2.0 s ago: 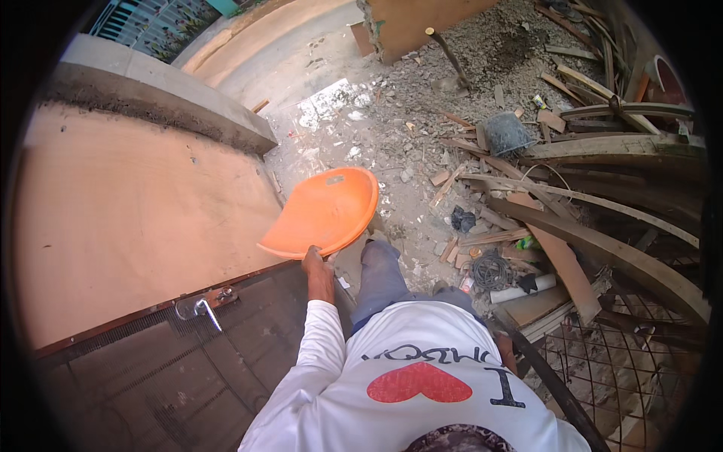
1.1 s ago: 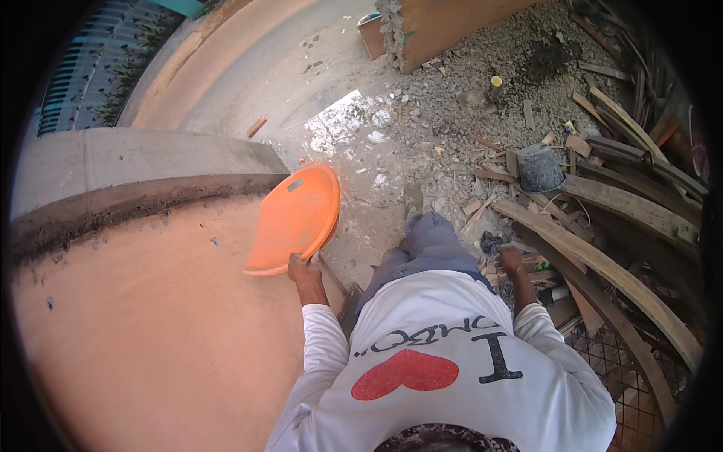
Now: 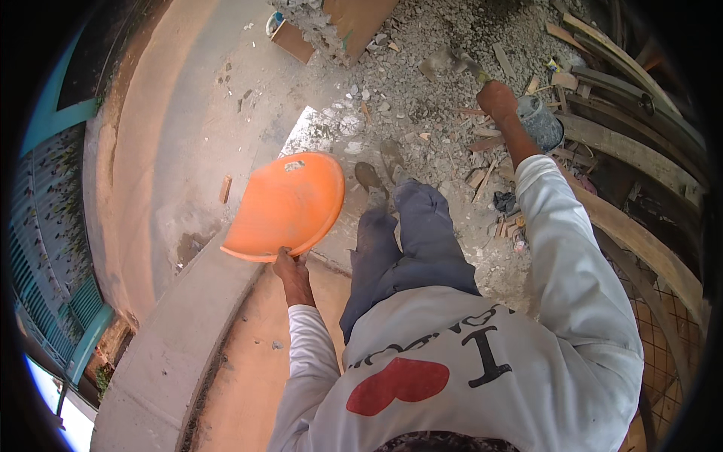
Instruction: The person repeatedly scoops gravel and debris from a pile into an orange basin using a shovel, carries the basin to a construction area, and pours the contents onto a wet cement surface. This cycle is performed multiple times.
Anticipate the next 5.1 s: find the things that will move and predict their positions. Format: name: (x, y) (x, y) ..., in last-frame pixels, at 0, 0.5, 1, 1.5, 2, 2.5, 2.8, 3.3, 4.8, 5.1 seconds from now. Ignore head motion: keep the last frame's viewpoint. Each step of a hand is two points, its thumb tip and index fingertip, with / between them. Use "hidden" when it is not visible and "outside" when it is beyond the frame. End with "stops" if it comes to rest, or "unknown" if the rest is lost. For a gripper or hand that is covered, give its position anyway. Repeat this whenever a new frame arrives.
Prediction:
orange plastic scoop basin: (287, 207) (296, 220) (313, 200) (378, 133) (411, 132) (406, 106) stops
hoe-style shovel with yellowish wooden handle: (469, 68) (480, 72) (476, 73) (466, 76) (471, 89) (466, 89) (466, 92) (467, 89) (431, 96) (436, 64)
small thin gray stick: hidden hidden hidden hidden outside outside outside (480, 8) hidden hidden
left hand: (286, 249)/(287, 248) (294, 265)/(292, 262) (309, 239)/(304, 234) (365, 149)/(358, 140) (399, 115)/(393, 110) (421, 24)/(407, 16) (444, 0)/outside (480, 9)/(474, 10) (454, 109)/(451, 110) (474, 74)/(466, 70)
right hand: (486, 94)/(489, 95) (496, 94)/(501, 95) (488, 94)/(490, 96) (474, 93)/(475, 95) (488, 102)/(490, 105) (485, 109)/(494, 118) (489, 110)/(496, 120) (494, 107)/(499, 114) (429, 155)/(435, 158) (429, 126)/(436, 128)

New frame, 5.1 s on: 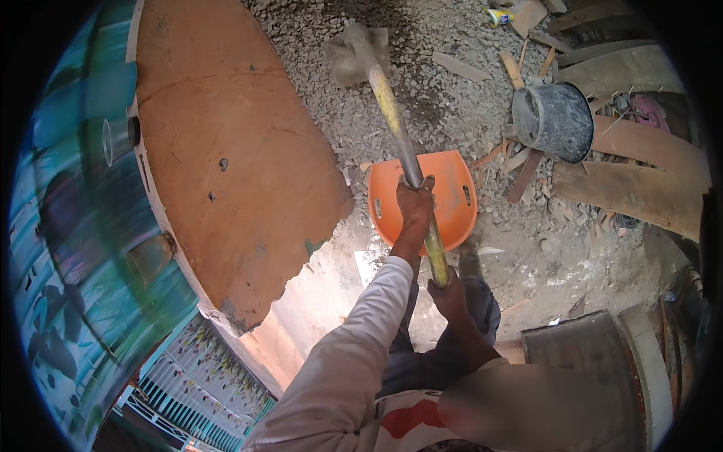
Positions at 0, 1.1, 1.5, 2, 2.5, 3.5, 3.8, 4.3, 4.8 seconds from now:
hoe-style shovel with yellowish wooden handle: (404, 153) (426, 203) (358, 99) (430, 177) (405, 178) (435, 185) (445, 247) (410, 159) (382, 141)
left hand: (432, 176)/(422, 177) (438, 227)/(432, 226) (377, 118)/(368, 126) (428, 192)/(421, 194) (425, 204)/(421, 206) (431, 203)/(426, 200) (449, 273)/(439, 267) (431, 177)/(422, 177) (381, 117)/(387, 117)
right hand: (430, 281)/(441, 270) (443, 329)/(449, 319) (390, 222)/(398, 210) (420, 292)/(425, 291) (431, 308)/(437, 298) (420, 301)/(426, 298) (431, 367)/(434, 362) (422, 291)/(429, 279) (407, 228)/(401, 230)

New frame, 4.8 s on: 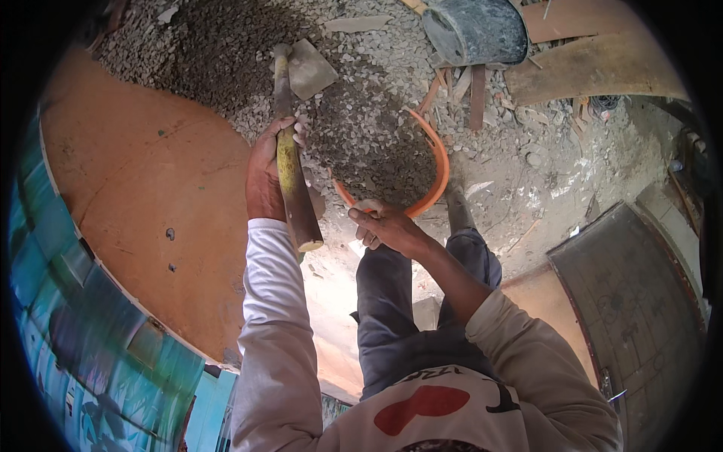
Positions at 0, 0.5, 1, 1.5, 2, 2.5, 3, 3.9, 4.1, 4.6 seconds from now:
orange plastic scoop basin: (390, 165) (390, 165) (394, 171) (421, 193) (552, 313) (606, 340) (647, 317) (699, 251) hidden hidden
hoe-style shovel with yellowish wooden handle: (287, 141) (288, 125) stops
left hand: (284, 116)/(292, 112) (336, 193)/(335, 194) (348, 191)/(350, 193) (373, 212)/(375, 218) (422, 324)/(418, 336) (588, 315)/(572, 319) (653, 288)/(646, 291) unknown
right hand: (353, 214)/(355, 215) (436, 151)/(446, 148) (415, 139)/(422, 145) (460, 182)/(465, 189) (610, 334)/(595, 318) (617, 364)/(610, 352) (648, 340)/(642, 335) (694, 282)/(690, 280) unknown

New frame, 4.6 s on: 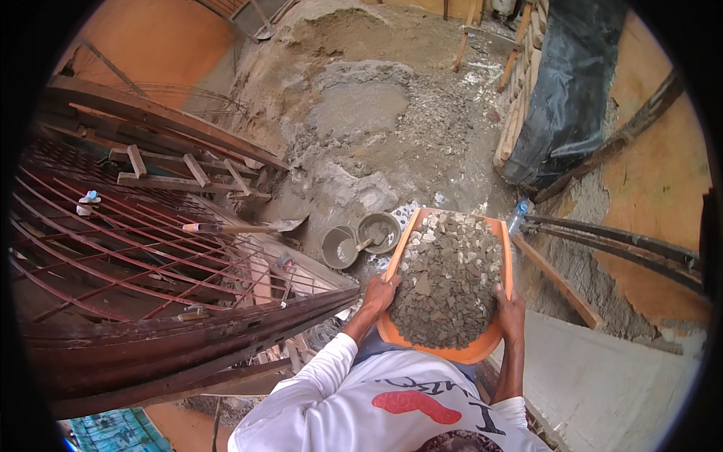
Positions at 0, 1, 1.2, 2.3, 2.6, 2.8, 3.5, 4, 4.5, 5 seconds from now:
orange plastic scoop basin: (446, 284) (435, 120) (435, 108) (464, 70) (449, 51) (449, 52) (432, 123) (432, 243) (468, 283) (480, 284)
left hand: (398, 280)/(395, 281) (393, 121)/(397, 139) (394, 109)/(400, 123) (422, 70)/(431, 79) (405, 53)/(414, 58) (404, 58)/(413, 62) (397, 151)/(407, 153) (440, 283)/(441, 279) (504, 297)/(506, 308) (520, 282)/(528, 289)
right hand: (500, 288)/(499, 297) (469, 97)/(472, 111) (467, 89)/(470, 103) (481, 48)/(487, 57) (460, 29)/(468, 37) (461, 28)/(467, 32) (441, 87)/(447, 92) (457, 128)/(460, 130) (434, 140)/(438, 140) (418, 136)/(420, 136)

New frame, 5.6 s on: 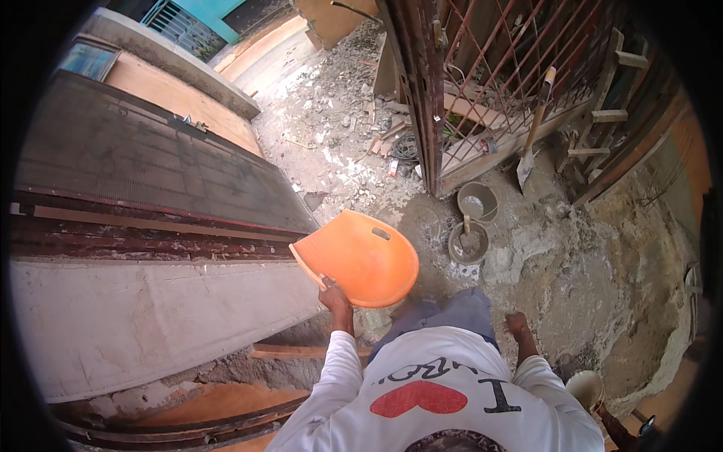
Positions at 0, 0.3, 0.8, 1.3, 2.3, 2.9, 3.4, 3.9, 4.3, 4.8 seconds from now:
orange plastic scoop basin: (359, 260) (348, 216) (326, 179) (301, 130) (275, 81) (300, 49) (320, 41) (336, 43) (332, 41) (337, 58)
left hand: (322, 275)/(333, 278) (304, 243)/(319, 248) (282, 218)/(293, 218) (291, 155)/(294, 156) (258, 91)/(261, 93) (273, 52)/(277, 54) (297, 32)/(300, 38) (297, 21)/(298, 26) (334, 5)/(336, 9) (366, 20)/(367, 22)
right hand: (505, 312)/(504, 315) (474, 255)/(476, 260) (378, 164)/(374, 169) (334, 113)/(333, 122) (330, 79)/(335, 85) (298, 41)/(302, 50) (312, 37)/(314, 43) (329, 37)/(330, 42) (323, 36)/(325, 40) (327, 57)/(326, 61)

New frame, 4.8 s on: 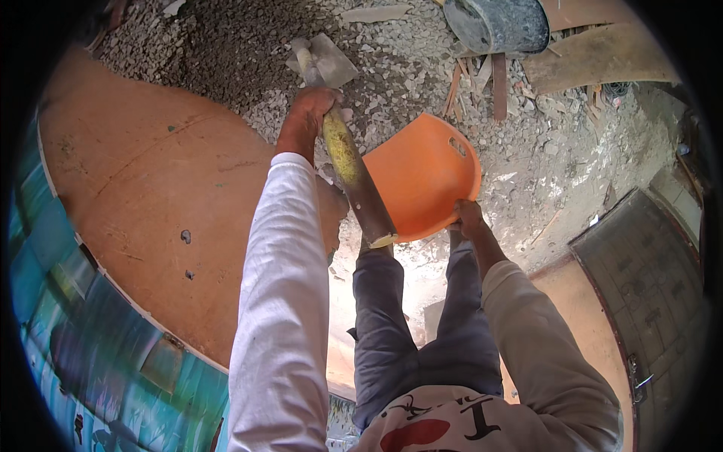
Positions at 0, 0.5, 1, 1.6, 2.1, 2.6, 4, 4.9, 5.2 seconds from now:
orange plastic scoop basin: (420, 179) (428, 174) (432, 169) stops
hoe-style shovel with yellowish wooden handle: (337, 136) (333, 161) (364, 143) (180, 48) (265, 32) (356, 95) (333, 128) (451, 226) (340, 94)
left hand: (341, 93)/(340, 94) (342, 112)/(341, 115) (386, 142)/(383, 147) (212, 22)/(200, 33) (273, 38)/(268, 39) (362, 91)/(362, 92) (335, 124)/(332, 129) (475, 237)/(468, 235) (358, 93)/(355, 97)
right hand: (455, 201)/(453, 200) (470, 203)/(471, 205) (418, 258)/(428, 233) (322, 142)/(325, 127) (333, 145)/(343, 136) (424, 221)/(433, 210) (379, 243)/(384, 239) (516, 333)/(518, 324) (407, 220)/(411, 203)

